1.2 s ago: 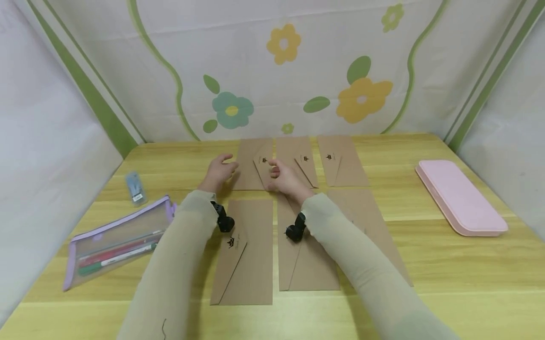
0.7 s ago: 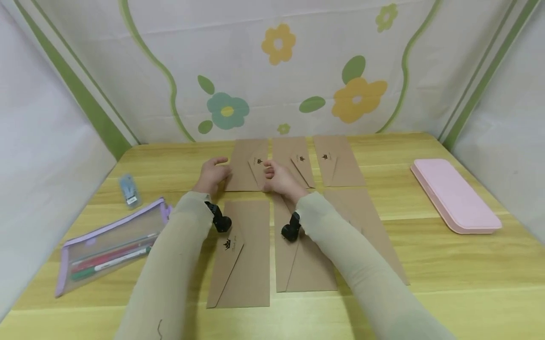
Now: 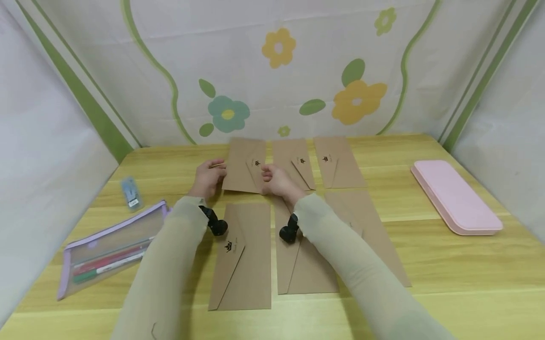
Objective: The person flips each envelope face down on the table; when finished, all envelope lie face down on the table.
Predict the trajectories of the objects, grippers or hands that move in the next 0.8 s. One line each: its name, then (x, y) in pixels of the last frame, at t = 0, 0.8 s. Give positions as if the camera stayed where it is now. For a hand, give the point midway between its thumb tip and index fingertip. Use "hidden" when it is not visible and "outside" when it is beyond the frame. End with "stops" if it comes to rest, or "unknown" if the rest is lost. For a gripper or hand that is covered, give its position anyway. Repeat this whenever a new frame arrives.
brown paper envelope: (244, 165) (232, 163)
left hand: (223, 165) (212, 159)
right hand: (260, 180) (247, 182)

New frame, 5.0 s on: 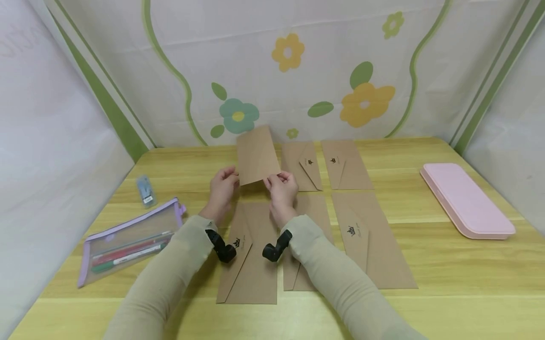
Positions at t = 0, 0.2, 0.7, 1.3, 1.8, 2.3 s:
brown paper envelope: (257, 155) (257, 156) (255, 156) (257, 166) stops

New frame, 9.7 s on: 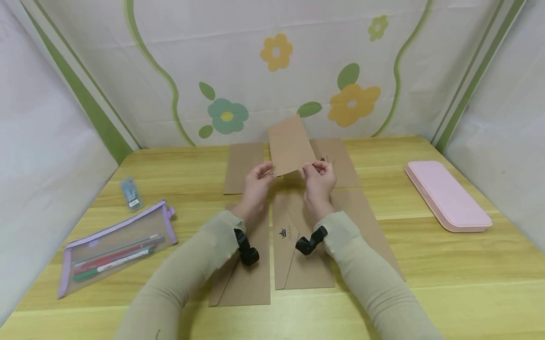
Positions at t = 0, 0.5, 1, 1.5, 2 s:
brown paper envelope: (290, 146) (287, 146) (289, 163) stops
left hand: (274, 170) (271, 170) (273, 178) (271, 181) (269, 182)
right hand: (309, 164) (307, 166) (307, 176) stops

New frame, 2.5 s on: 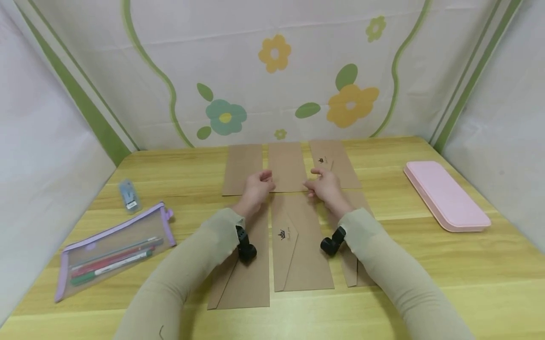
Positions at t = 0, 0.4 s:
left hand: (273, 178) (288, 175)
right hand: (308, 176) (325, 170)

